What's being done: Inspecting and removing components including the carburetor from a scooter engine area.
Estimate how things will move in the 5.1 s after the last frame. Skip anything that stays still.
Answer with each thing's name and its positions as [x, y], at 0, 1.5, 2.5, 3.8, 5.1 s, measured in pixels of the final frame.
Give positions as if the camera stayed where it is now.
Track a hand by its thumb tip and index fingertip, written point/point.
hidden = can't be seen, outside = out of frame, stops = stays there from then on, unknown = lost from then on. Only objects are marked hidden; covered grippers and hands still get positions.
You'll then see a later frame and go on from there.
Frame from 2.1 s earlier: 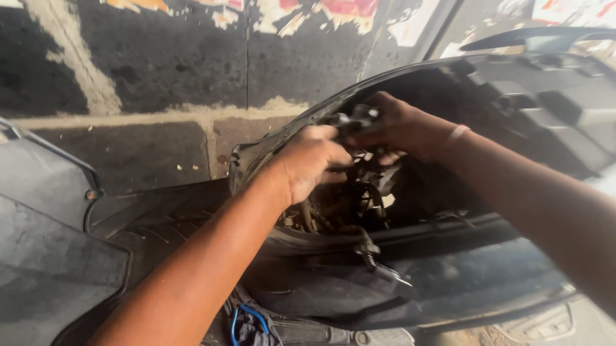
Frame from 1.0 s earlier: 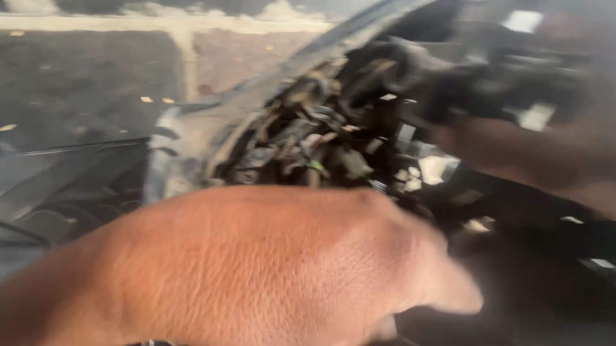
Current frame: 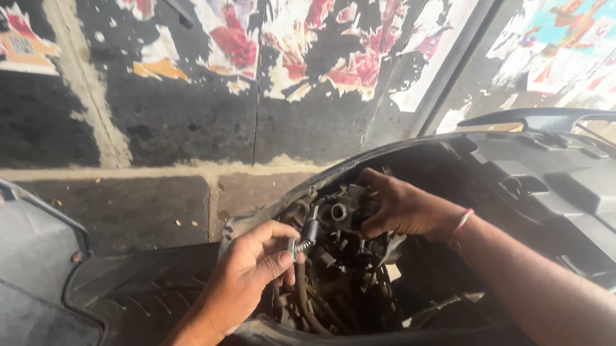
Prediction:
metal carburetor: [348, 215] [351, 225] [345, 228] [340, 229] [337, 232]
throttle slide with spring and cap: [303, 240] [305, 246] [317, 243] [319, 237] [314, 240]
left hand: [298, 253]/[305, 242] [306, 256]/[308, 242] [317, 249]/[314, 243] [319, 247]/[319, 234] [312, 246]/[313, 243]
right hand: [363, 234]/[347, 188] [363, 254]/[335, 201] [355, 259]/[329, 202] [355, 254]/[340, 201] [346, 275]/[338, 196]

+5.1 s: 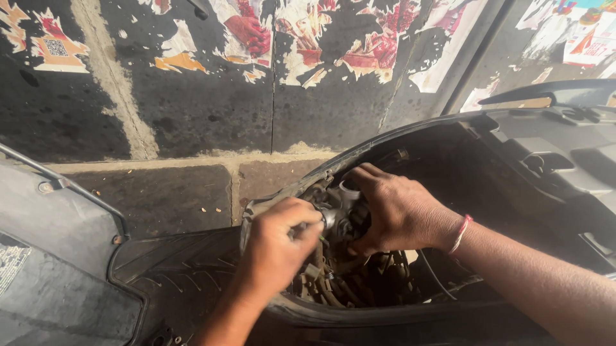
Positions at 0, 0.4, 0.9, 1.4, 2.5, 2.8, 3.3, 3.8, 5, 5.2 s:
left hand: [318, 225]/[319, 222] [317, 230]/[311, 209] [318, 228]/[315, 216] [315, 225]/[319, 221] [317, 227]/[317, 212] [318, 228]/[316, 211] [315, 219]/[311, 216] [323, 221]/[313, 217] [317, 222]/[317, 207] [319, 224]/[317, 219]
right hand: [354, 254]/[346, 174] [356, 253]/[347, 171] [353, 249]/[353, 170] [354, 245]/[357, 175] [344, 255]/[360, 191] [349, 247]/[356, 180] [346, 247]/[357, 180] [341, 245]/[360, 185] [347, 247]/[351, 178] [350, 248]/[350, 177]

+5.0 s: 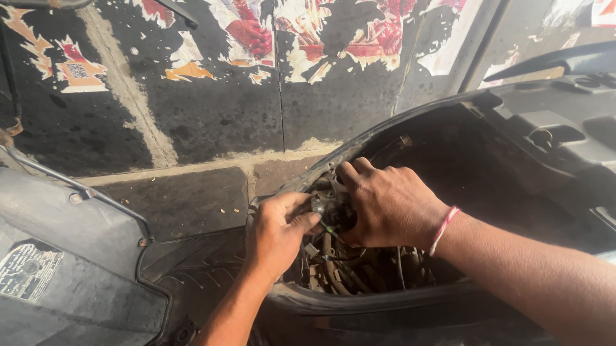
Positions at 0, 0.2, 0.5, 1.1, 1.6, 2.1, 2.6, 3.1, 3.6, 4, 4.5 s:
metal carburetor: [339, 202] [336, 204] [337, 205] [343, 202] [350, 206] [349, 206] [350, 208] [352, 209] [351, 209] [349, 209] [348, 214]
left hand: [318, 215]/[317, 200] [320, 217]/[319, 212] [318, 219]/[317, 205] [319, 221]/[319, 204] [321, 222]/[320, 205] [321, 221]/[322, 204] [323, 217]/[325, 207] [322, 224]/[322, 206] [329, 219]/[325, 213] [319, 207]/[322, 215] [326, 215]/[326, 221]
right hand: [348, 237]/[349, 168] [351, 239]/[347, 167] [349, 244]/[344, 164] [348, 245]/[354, 176] [349, 202]/[342, 179] [339, 204]/[354, 171] [337, 206]/[355, 184] [339, 205]/[349, 186] [341, 205]/[349, 186] [339, 206]/[352, 187] [343, 215]/[342, 194]

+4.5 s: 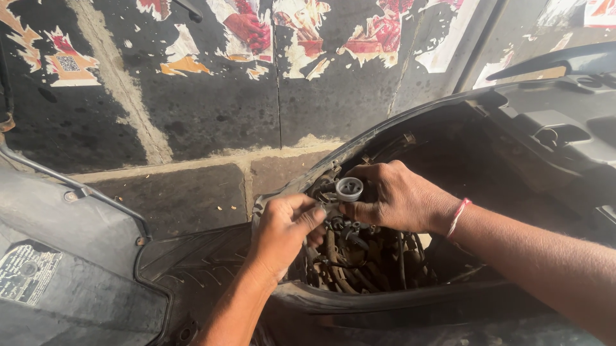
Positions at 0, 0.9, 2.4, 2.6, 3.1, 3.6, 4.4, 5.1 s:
left hand: [325, 210]/[325, 216] [328, 214]/[317, 200] [328, 214]/[324, 200] [319, 208]/[323, 213] [322, 212]/[321, 206] [318, 206]/[315, 205] [323, 209]/[317, 194] [318, 199]/[328, 216]
right hand: [344, 210]/[342, 189] [337, 205]/[339, 182] [334, 204]/[340, 187] [335, 205]/[342, 192] [335, 206]/[342, 191] [357, 244]/[332, 183] [353, 251]/[342, 189] [356, 251]/[342, 188]

